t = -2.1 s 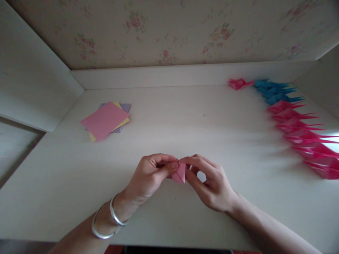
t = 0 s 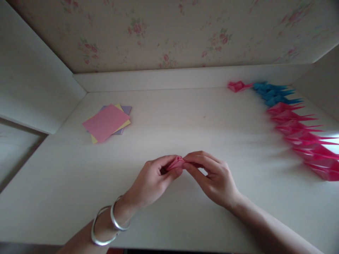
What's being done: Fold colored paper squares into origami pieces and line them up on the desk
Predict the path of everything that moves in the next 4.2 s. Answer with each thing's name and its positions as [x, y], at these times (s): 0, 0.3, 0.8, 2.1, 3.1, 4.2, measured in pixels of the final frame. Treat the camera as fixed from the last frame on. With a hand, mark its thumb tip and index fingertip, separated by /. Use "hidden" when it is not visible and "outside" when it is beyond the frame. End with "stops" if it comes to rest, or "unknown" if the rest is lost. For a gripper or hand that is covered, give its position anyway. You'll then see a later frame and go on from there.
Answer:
pink origami boat: [176, 164] [181, 159] [181, 164] [186, 149] [182, 150] [182, 151]
left hand: [183, 169]/[183, 166] [173, 160]/[177, 156] [177, 164]/[183, 162] [168, 152]/[169, 151] [170, 154]/[173, 152] [170, 157]/[173, 146]
right hand: [187, 166]/[183, 164] [190, 166]/[183, 159] [189, 166]/[182, 164] [206, 144]/[202, 141] [202, 147]/[198, 143] [202, 149]/[200, 137]

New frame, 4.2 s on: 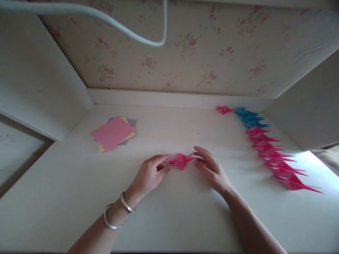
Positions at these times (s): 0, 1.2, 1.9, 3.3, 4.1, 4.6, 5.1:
pink origami boat: [181, 162] [182, 166] [183, 167] [225, 113] [227, 113] [225, 110] [227, 112]
left hand: [171, 167]/[173, 157] [169, 159]/[170, 159] [170, 161]/[171, 161] [171, 159]/[172, 163] [170, 158]/[170, 162] [169, 158]/[171, 163] [118, 142]/[119, 134]
right hand: [197, 161]/[195, 151] [198, 158]/[196, 157] [198, 157]/[194, 158] [234, 113]/[237, 110] [234, 111]/[234, 110] [225, 113]/[225, 115] [214, 158]/[209, 158]

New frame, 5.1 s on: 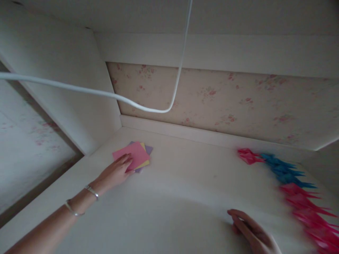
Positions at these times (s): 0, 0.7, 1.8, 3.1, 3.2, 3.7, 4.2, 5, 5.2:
pink paper square: [131, 155] [130, 157] [191, 201] [201, 208] [201, 211] [200, 212] [198, 212] [198, 207] [197, 211]
left hand: [133, 168]/[135, 160] [127, 165]/[130, 166] [178, 198]/[172, 184] [176, 203]/[179, 196] [177, 205]/[180, 197] [180, 205]/[179, 195] [181, 216]/[183, 202] [183, 216]/[188, 216] [179, 210]/[178, 191]
right hand: [235, 218]/[228, 215] [228, 218]/[224, 215] [219, 206]/[213, 188] [221, 212]/[214, 205] [221, 212]/[213, 204] [218, 218]/[211, 205] [219, 224]/[213, 210] [219, 218]/[215, 226] [217, 216]/[214, 216]

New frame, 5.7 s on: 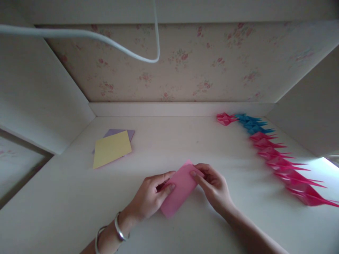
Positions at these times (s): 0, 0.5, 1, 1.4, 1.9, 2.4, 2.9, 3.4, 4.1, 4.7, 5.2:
pink paper square: [180, 188] [181, 190] [182, 193] [182, 194] [181, 192] [181, 195] [181, 202] [180, 198] [174, 187] [176, 191] [176, 191]
left hand: [176, 186]/[179, 172] [172, 186]/[180, 176] [173, 188]/[182, 178] [170, 188]/[183, 178] [166, 187]/[181, 179] [171, 187]/[180, 181] [177, 194]/[186, 185] [174, 189]/[183, 181] [170, 180]/[174, 170] [173, 184]/[175, 173] [171, 183]/[176, 174]
right hand: [192, 172]/[192, 171] [194, 170]/[195, 167] [193, 170]/[189, 173] [192, 170]/[189, 173] [192, 171]/[189, 170] [188, 179]/[186, 180] [188, 181]/[184, 184] [192, 177]/[187, 173] [192, 176]/[187, 169] [190, 175]/[186, 168] [190, 175]/[186, 171]

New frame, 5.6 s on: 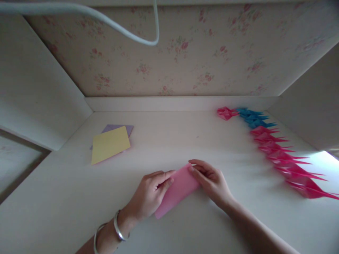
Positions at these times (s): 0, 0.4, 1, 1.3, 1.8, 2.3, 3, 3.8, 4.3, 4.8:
pink paper square: [177, 189] [179, 194] [173, 183] [171, 177] [176, 179] [177, 181] [182, 190] [178, 183] [176, 180] [174, 178]
left hand: [172, 180]/[180, 172] [174, 182]/[182, 174] [166, 175]/[172, 167] [161, 171]/[167, 163] [164, 177]/[170, 165] [168, 176]/[173, 167] [174, 185]/[177, 167] [168, 177]/[171, 162] [166, 175]/[170, 164] [164, 174]/[167, 164]
right hand: [190, 168]/[187, 165] [191, 168]/[188, 174] [188, 169]/[186, 164] [184, 164]/[178, 167] [178, 171]/[176, 179] [195, 162]/[188, 173] [195, 162]/[191, 174] [194, 164]/[187, 173] [188, 167]/[184, 177] [180, 174]/[176, 184]

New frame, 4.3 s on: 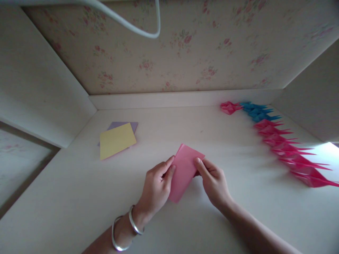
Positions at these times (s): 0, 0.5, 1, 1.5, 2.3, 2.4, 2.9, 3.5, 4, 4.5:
pink paper square: [183, 171] [182, 170] [182, 169] [180, 166] [177, 164] [177, 166] [183, 176] [192, 154] [179, 160] [183, 171]
left hand: [174, 166]/[177, 156] [171, 165]/[174, 156] [171, 165]/[173, 161] [170, 163]/[172, 159] [167, 159]/[168, 156] [168, 161]/[168, 157] [175, 166]/[179, 162] [182, 169]/[184, 163] [171, 160]/[171, 168] [169, 166]/[172, 160]
right hand: [195, 159]/[191, 169] [187, 165]/[184, 175] [184, 169]/[184, 181] [180, 175]/[179, 185] [175, 191]/[176, 199] [176, 188]/[177, 199] [209, 149]/[203, 158] [212, 149]/[205, 154] [191, 167]/[185, 172] [194, 174]/[187, 168]

